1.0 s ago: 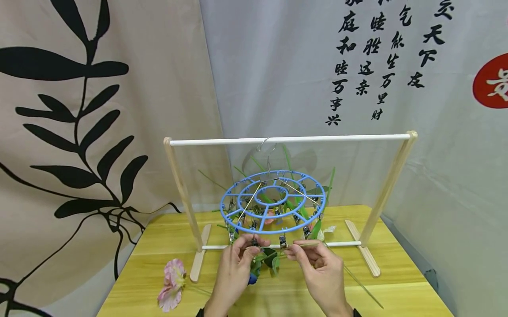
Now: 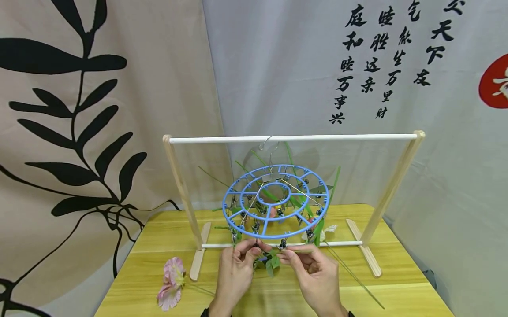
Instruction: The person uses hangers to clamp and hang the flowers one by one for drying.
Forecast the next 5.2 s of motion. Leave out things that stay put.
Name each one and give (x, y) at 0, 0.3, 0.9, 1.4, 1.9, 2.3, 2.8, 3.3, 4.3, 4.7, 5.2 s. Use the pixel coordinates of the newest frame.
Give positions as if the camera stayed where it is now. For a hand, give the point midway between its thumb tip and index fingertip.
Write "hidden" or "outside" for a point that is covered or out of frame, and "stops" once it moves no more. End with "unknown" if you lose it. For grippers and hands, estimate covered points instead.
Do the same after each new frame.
blue rose with leafy stem: (260, 263) (260, 261) (253, 261) (242, 259) (232, 253) stops
white iris with thin stem: (325, 232) (325, 232) (325, 232) (325, 232) (325, 232) (325, 232) (325, 232) (324, 233) (307, 256) (286, 277) (260, 271)
left hand: (263, 244) (262, 243) (261, 243) (252, 240) (246, 238) (238, 234) (231, 231) (227, 232) (236, 259) (263, 286) (285, 301)
right hand: (285, 251) (285, 251) (285, 251) (281, 257) (297, 259) (323, 255) (344, 264) (347, 273) (338, 300) (331, 313) (305, 312)

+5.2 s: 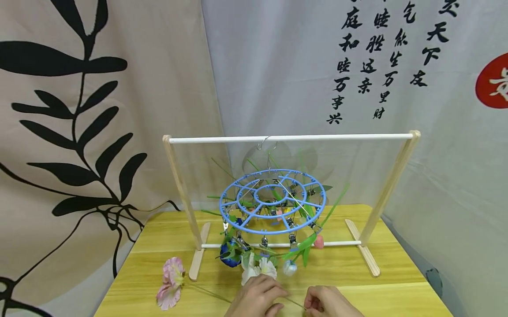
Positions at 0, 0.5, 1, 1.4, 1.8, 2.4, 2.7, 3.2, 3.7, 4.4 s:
white iris with thin stem: (259, 270) (246, 270) (247, 264) (258, 285) (270, 310) (274, 301) (269, 296) (268, 287) stops
left hand: (283, 299) (272, 294) (264, 287) (271, 285) (278, 279) (262, 253) (261, 243) (260, 238) (261, 238) (266, 242)
right hand: (304, 311) (295, 300) (312, 255) (306, 255) (295, 262) (294, 256) (290, 254) (283, 252) stops

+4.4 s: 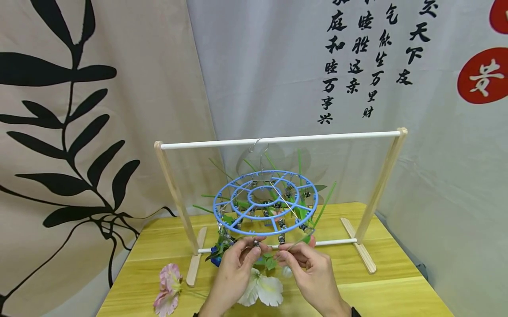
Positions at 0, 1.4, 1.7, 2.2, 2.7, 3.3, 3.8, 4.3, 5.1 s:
white iris with thin stem: (262, 288) (256, 280) (253, 286) (253, 279) (248, 275) (243, 270) stops
left hand: (261, 244) (260, 246) (262, 246) (258, 244) (248, 255) (224, 265) (207, 283) (205, 301) (208, 300)
right hand: (278, 253) (276, 251) (277, 250) (277, 250) (277, 252) (276, 263) (269, 277) (254, 289) (238, 299)

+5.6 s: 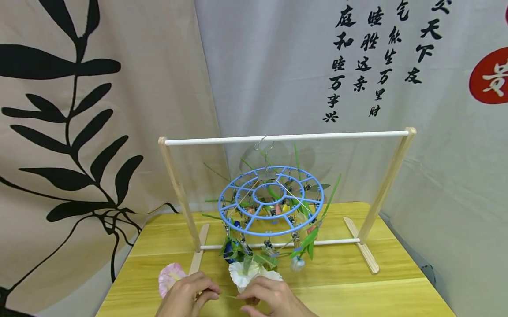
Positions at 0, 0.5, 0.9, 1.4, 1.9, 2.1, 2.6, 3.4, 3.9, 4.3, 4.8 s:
pink iris with thin stem: (171, 279) (176, 280) (181, 287) hidden hidden hidden outside hidden hidden (235, 316) (241, 313)
left hand: (217, 295) (225, 296) (234, 293) (234, 294) (239, 297) (240, 296) (248, 297) (249, 287) (251, 278) (255, 272) (259, 270)
right hand: (236, 303) (242, 298) (254, 288) (271, 284) (303, 254) (311, 237) (298, 236) (284, 243) (273, 250) (269, 251) (268, 253)

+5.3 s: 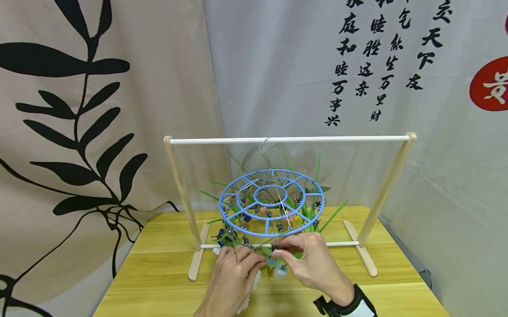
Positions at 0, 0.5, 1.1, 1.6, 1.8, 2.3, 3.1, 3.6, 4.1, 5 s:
pink iris with thin stem: (245, 302) (248, 298) (252, 297) (251, 296) (248, 293) (231, 276) (209, 241) (213, 250) stops
white tulip with green leaves: hidden hidden hidden hidden hidden hidden hidden (268, 260) (269, 263) (265, 283)
left hand: (261, 263) (262, 261) (262, 260) (257, 260) (253, 259) (240, 251) (227, 249) (234, 273) (242, 282) (267, 295)
right hand: (269, 251) (268, 249) (275, 245) (303, 248) (312, 252) (325, 246) (307, 255) (295, 257) (297, 258) (297, 290)

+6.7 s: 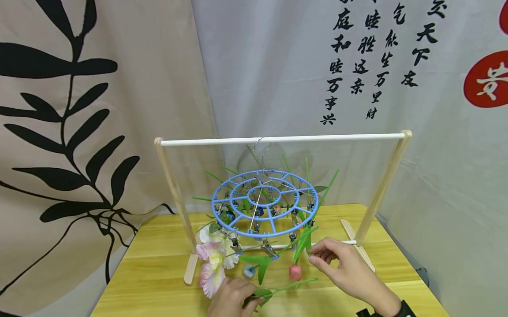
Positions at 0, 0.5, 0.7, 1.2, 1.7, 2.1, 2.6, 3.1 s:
white tulip with green leaves: (263, 294) (258, 289) (255, 288) (256, 286) (259, 279) (261, 275) (264, 270) hidden
left hand: (260, 298) (254, 294) (251, 294) (251, 294) (255, 286) (256, 282) (258, 277) unknown
right hand: (304, 258) (290, 241) (289, 242) (286, 244) (278, 251) (275, 252) (274, 251) unknown

